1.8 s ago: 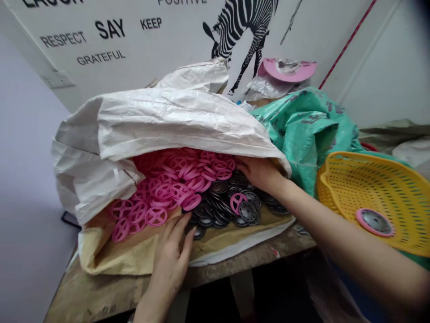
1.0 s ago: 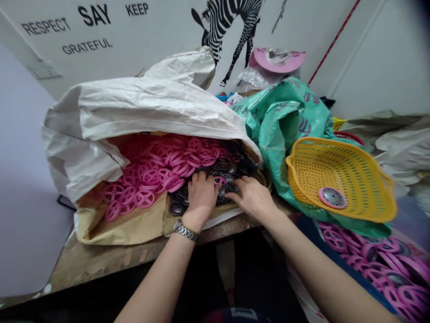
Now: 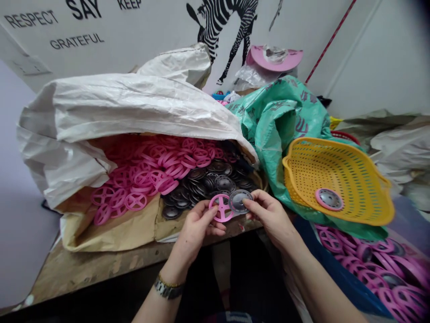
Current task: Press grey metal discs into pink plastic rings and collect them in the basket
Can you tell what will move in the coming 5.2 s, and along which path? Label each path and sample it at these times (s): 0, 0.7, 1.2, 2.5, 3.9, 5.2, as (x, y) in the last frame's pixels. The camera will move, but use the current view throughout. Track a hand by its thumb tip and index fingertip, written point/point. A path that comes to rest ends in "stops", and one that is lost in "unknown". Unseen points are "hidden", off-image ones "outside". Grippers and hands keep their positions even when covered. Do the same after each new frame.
pink plastic ring: (221, 208) (234, 217) (232, 222) hidden (317, 203) (317, 203)
grey metal disc: (241, 201) (235, 222) (233, 226) hidden (317, 202) (317, 202)
pink plastic ring: hidden hidden hidden hidden (176, 169) (223, 229)
grey metal disc: hidden hidden hidden hidden (234, 189) (229, 224)
left hand: (222, 207)/(220, 207) (234, 225)/(238, 224) (231, 219)/(235, 222) (181, 179)/(179, 176) (174, 167)/(175, 169) (226, 235)/(225, 225)
right hand: (242, 200)/(248, 204) (237, 225)/(236, 219) (235, 220)/(232, 219) (282, 195)/(274, 189) (234, 189)/(236, 193) (233, 223)/(237, 218)

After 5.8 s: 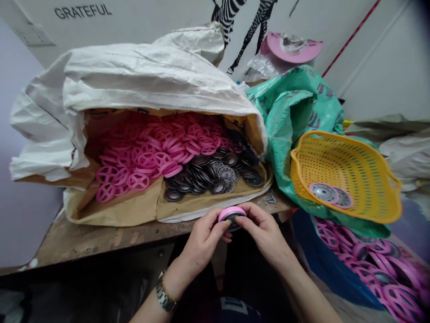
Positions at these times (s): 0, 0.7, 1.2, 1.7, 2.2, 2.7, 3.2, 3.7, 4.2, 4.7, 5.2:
pink plastic ring: (232, 215) (233, 217) (298, 196) (307, 186) (315, 178) stops
grey metal disc: (232, 221) (233, 221) (298, 199) (307, 187) (315, 177) stops
pink plastic ring: hidden hidden hidden hidden (182, 183) (188, 205) (196, 209) (210, 216) (212, 217) (213, 215) (220, 219)
grey metal disc: hidden hidden hidden hidden hidden hidden (222, 188) (228, 211) (221, 220) (220, 222) (244, 215)
left hand: (229, 220)/(234, 217) (233, 218)/(238, 219) (238, 219)/(240, 203) (171, 176)/(172, 175) (179, 185)/(177, 187) (183, 205)/(182, 208) (190, 207)/(191, 209) (208, 216)/(208, 217) (210, 216)/(210, 217) (214, 219)/(212, 219) (214, 233)/(218, 231)
right hand: (235, 217)/(232, 215) (237, 224)/(234, 220) (299, 199)/(296, 192) (311, 186)/(304, 178) (226, 201)/(220, 192) (225, 191)/(217, 183) (230, 189)/(219, 186) (238, 214)/(224, 208) (232, 225)/(214, 213) (226, 228)/(219, 212) (247, 215)/(245, 215)

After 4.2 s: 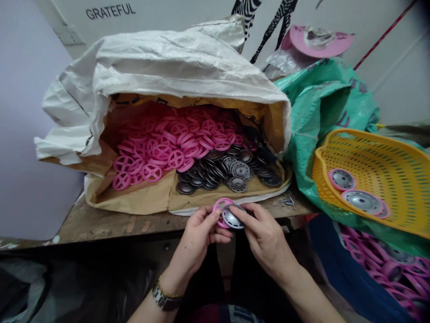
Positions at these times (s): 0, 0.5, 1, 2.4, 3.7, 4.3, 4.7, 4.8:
pink plastic ring: (224, 212) (226, 210) (232, 215) (248, 238) (352, 205) (338, 190) stops
grey metal disc: (234, 216) (232, 218) (259, 213) (248, 241) (350, 209) (338, 189) stops
left hand: (224, 210)/(222, 212) (228, 213)/(225, 214) (227, 228)/(231, 227) (249, 245)/(251, 242) (258, 213)/(259, 198) (246, 191)/(241, 190) (220, 175)/(219, 172) (209, 167)/(208, 164)
right hand: (246, 222)/(228, 207) (240, 225)/(232, 207) (264, 212)/(261, 212) (254, 242)/(251, 243) (351, 205)/(348, 200) (295, 195)/(286, 190) (236, 185)/(247, 183) (238, 184)/(246, 182)

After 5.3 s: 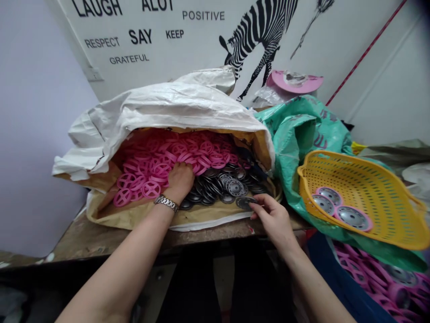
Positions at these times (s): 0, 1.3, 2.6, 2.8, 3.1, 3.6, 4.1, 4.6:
pink plastic ring: hidden (232, 225) (249, 266) (251, 277) (264, 300) (270, 313) (276, 316) (289, 313)
grey metal disc: (246, 203) (243, 233) (251, 278) (253, 293) outside outside outside (294, 320)
left hand: (190, 172)/(190, 171) (229, 247)/(233, 247) (246, 277)/(251, 267) (251, 284)/(255, 280) (259, 302)/(259, 308) outside/(270, 302) outside/(274, 297) outside/(273, 278)
right hand: (250, 202)/(250, 202) (246, 224)/(244, 225) (254, 269)/(251, 264) (256, 284)/(252, 279) (267, 304)/(262, 310) (279, 316)/(272, 312) outside outside/(293, 317)

